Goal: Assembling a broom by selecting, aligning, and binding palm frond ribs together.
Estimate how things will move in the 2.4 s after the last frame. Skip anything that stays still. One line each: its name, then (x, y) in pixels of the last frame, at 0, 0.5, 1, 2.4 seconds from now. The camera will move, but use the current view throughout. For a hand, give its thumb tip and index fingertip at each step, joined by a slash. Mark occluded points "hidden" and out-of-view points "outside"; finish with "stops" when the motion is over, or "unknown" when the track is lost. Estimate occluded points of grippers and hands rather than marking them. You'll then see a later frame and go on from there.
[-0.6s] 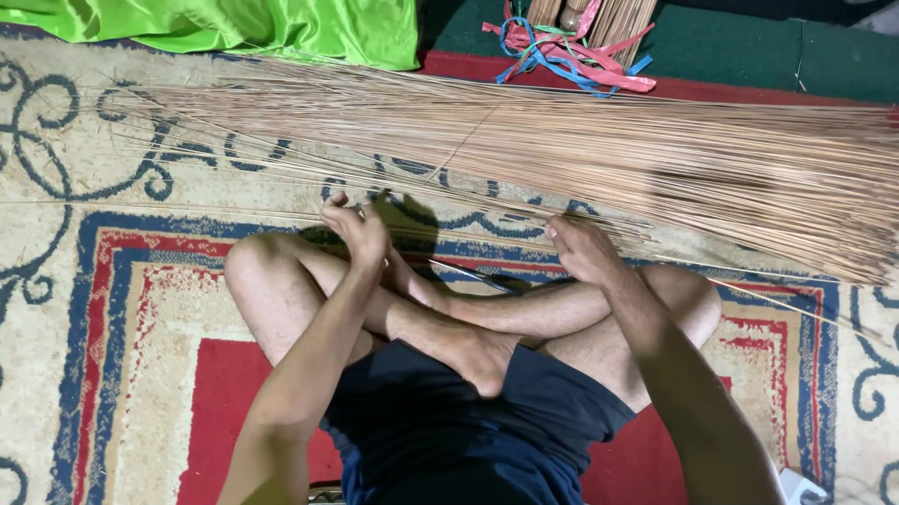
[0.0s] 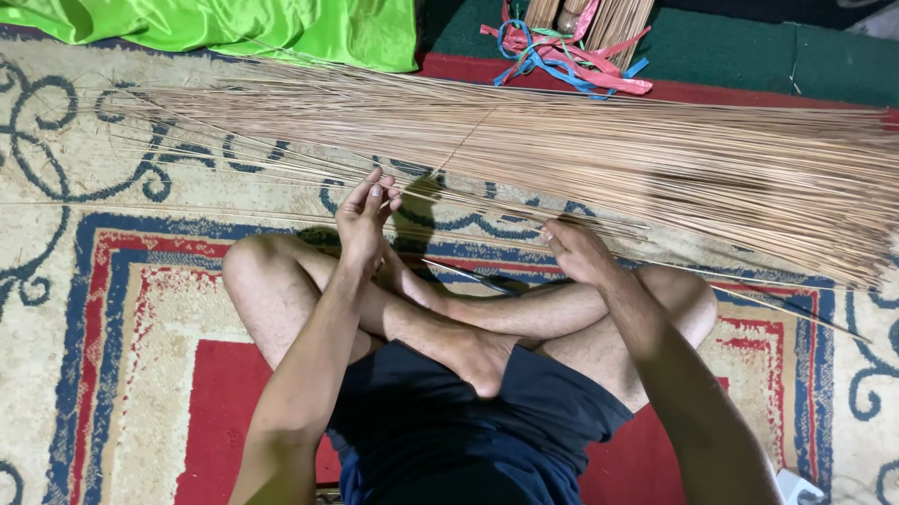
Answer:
black-handled scissors: (482, 279) (482, 279) (482, 279) (524, 204)
left hand: (377, 188)/(377, 170) (393, 185)/(396, 169) (391, 184)/(392, 171) (421, 186)/(416, 177)
right hand: (550, 236)/(546, 242) (547, 235)/(544, 243) (548, 238)/(543, 245) (527, 237)/(550, 231)

